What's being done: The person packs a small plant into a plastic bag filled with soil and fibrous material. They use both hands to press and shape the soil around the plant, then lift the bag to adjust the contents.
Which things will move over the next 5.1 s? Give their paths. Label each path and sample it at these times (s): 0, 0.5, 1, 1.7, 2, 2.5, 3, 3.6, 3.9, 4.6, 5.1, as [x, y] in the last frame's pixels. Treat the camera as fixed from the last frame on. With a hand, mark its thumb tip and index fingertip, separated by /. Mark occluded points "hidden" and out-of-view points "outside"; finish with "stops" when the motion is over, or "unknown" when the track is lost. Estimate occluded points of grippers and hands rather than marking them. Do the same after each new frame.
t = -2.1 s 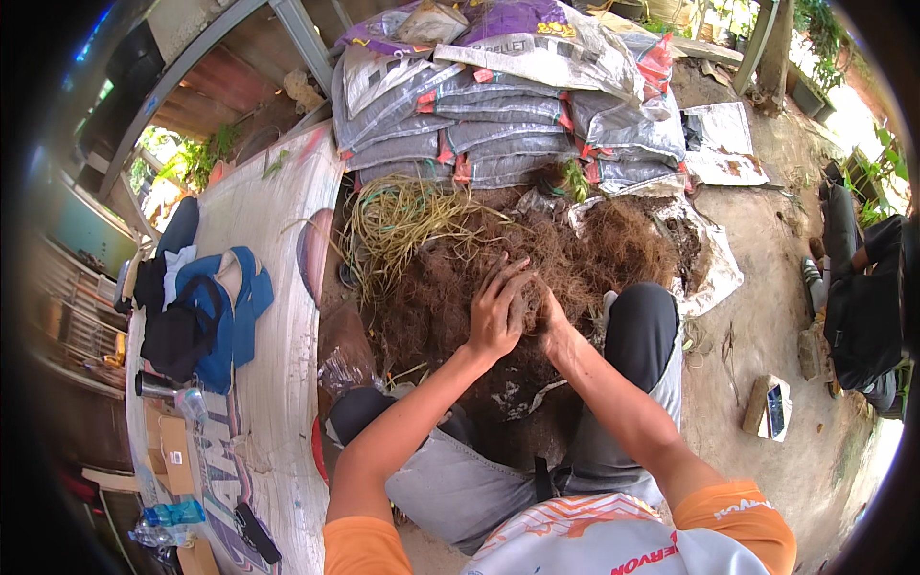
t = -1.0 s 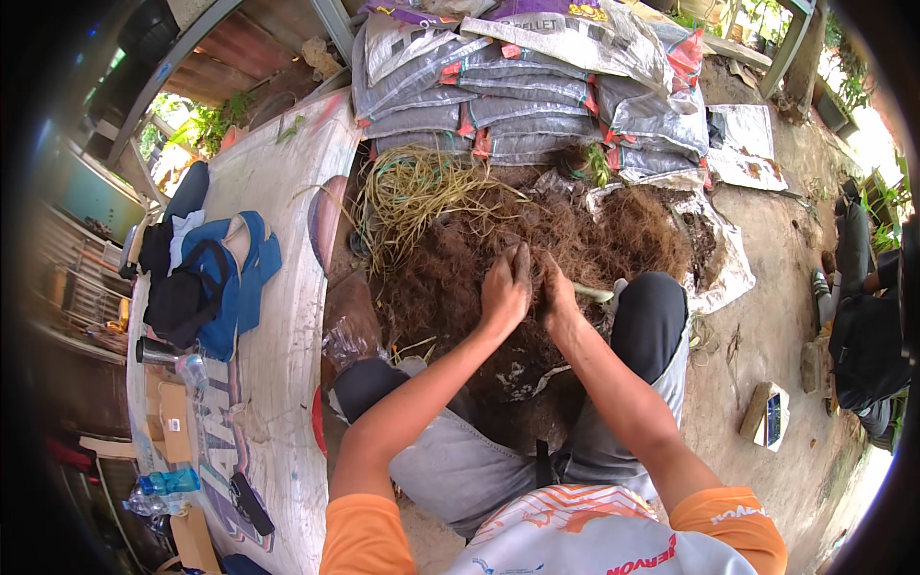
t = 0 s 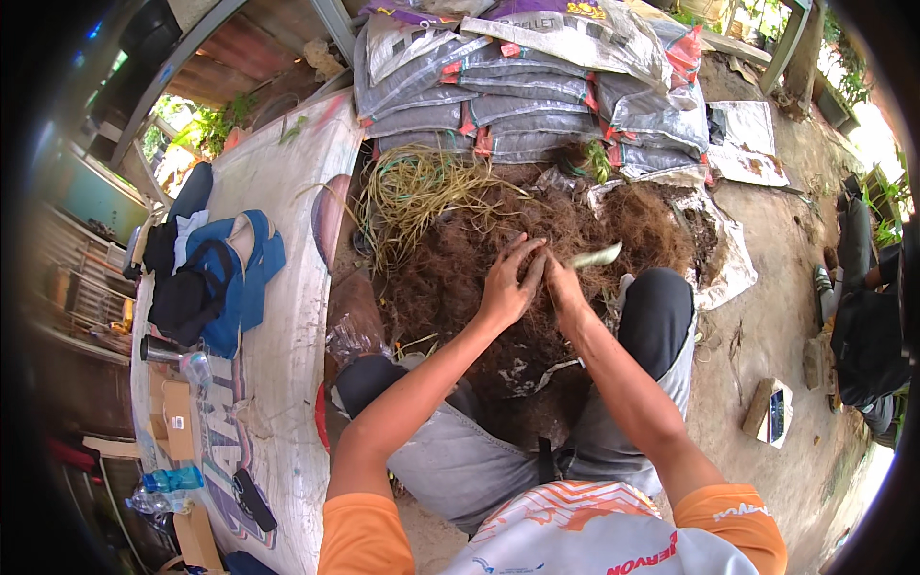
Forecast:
fiber-wrapped soil ball with small plant: [532, 269] [520, 256] [526, 268] [536, 281] [539, 283] [526, 251] [522, 254] [532, 266] stops
left hand: [542, 259]/[538, 238] [493, 237]/[508, 232] [532, 260]/[540, 237] [547, 286]/[555, 263] [549, 285]/[553, 268] [543, 254]/[519, 224] [499, 236]/[514, 234] [569, 292]/[553, 241] [548, 268]/[548, 249] stops
right hand: [541, 244]/[531, 246] [530, 238]/[531, 225] [549, 235]/[527, 235] [550, 248]/[529, 248] [554, 248]/[540, 252] [562, 229]/[544, 218] [535, 232]/[535, 216] [554, 250]/[537, 232] [554, 242]/[534, 236] stops

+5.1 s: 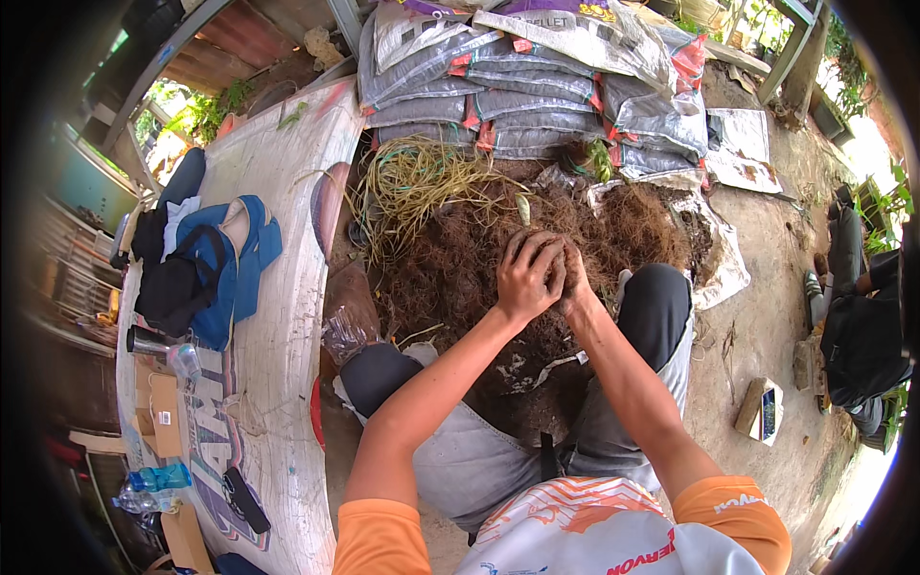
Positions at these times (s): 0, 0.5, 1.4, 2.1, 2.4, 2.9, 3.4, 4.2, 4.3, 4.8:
fiber-wrapped soil ball with small plant: [542, 263] [540, 269] [531, 253] [521, 241] [531, 243] [539, 250] [543, 261] [505, 236] [510, 239] [546, 249]
left hand: [556, 258]/[558, 243] [556, 268]/[554, 251] [525, 236]/[525, 229] [492, 218]/[521, 209] [500, 219]/[519, 214] [568, 254]/[550, 214] [550, 248]/[549, 236] [477, 211]/[508, 201] [482, 216]/[512, 207] [525, 218]/[504, 206]
right hand: [559, 233]/[540, 233] [554, 241]/[541, 240] [543, 226]/[538, 215] [562, 212]/[534, 203] [560, 217]/[542, 205] [561, 229]/[548, 220] [563, 232]/[543, 231] [544, 228]/[540, 201] [539, 227]/[539, 202] [565, 225]/[538, 218]

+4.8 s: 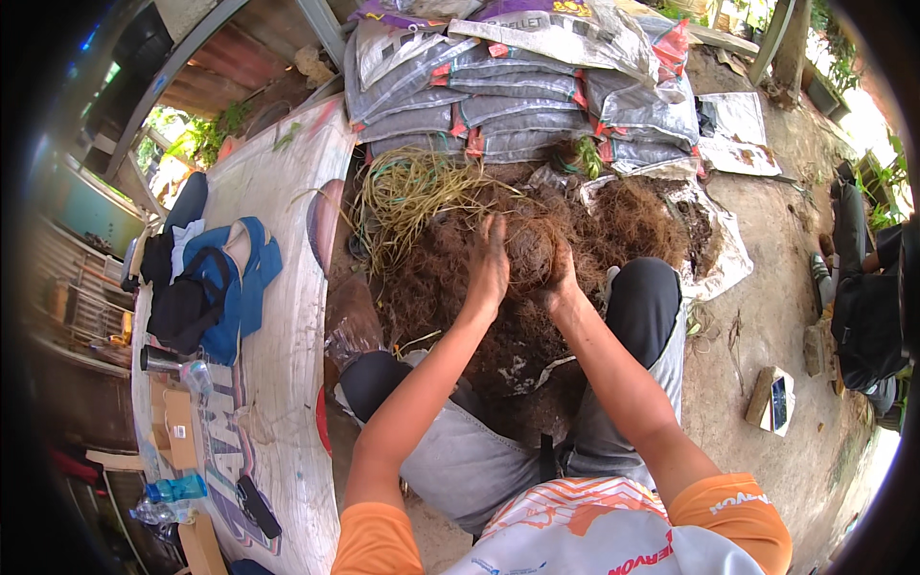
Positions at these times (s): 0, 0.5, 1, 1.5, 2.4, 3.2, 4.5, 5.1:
fiber-wrapped soil ball with small plant: [529, 250] [522, 262] [527, 249] [506, 247] [517, 263] [504, 258] [524, 270] [528, 279]
left hand: [501, 222]/[485, 212] [540, 255]/[535, 238] [536, 241]/[528, 227] [485, 229]/[504, 218] [523, 246]/[519, 237] [472, 244]/[487, 234] [539, 271]/[540, 253] [539, 274]/[540, 257]
right hand: [549, 225]/[521, 220] [541, 235]/[525, 230] [549, 224]/[534, 225] [537, 210]/[526, 198] [534, 234]/[519, 234] [516, 235]/[505, 230] [549, 233]/[523, 238] [551, 242]/[529, 245]

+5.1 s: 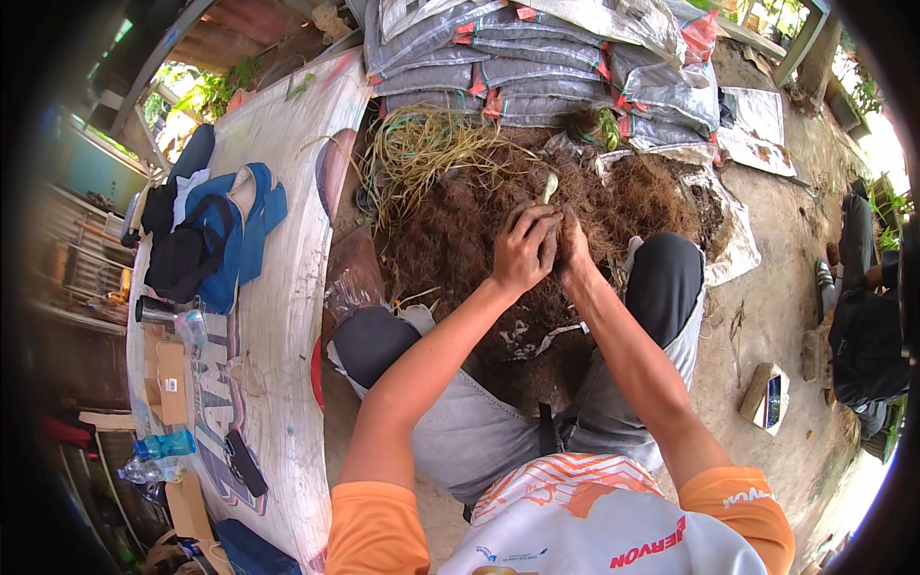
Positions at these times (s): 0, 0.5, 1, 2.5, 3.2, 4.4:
fiber-wrapped soil ball with small plant: [540, 239] [549, 221] [566, 218] [501, 180] [443, 176] [450, 184]
left hand: [553, 233]/[555, 217] [558, 221]/[556, 190] [564, 205]/[542, 168] [466, 156]/[502, 148] [408, 162]/[437, 148] [414, 170]/[446, 158]
right hand: [565, 204]/[543, 206] [582, 189]/[556, 192] [590, 188]/[572, 190] [487, 152]/[467, 138] [654, 203]/[685, 207] [686, 187]/[683, 193]

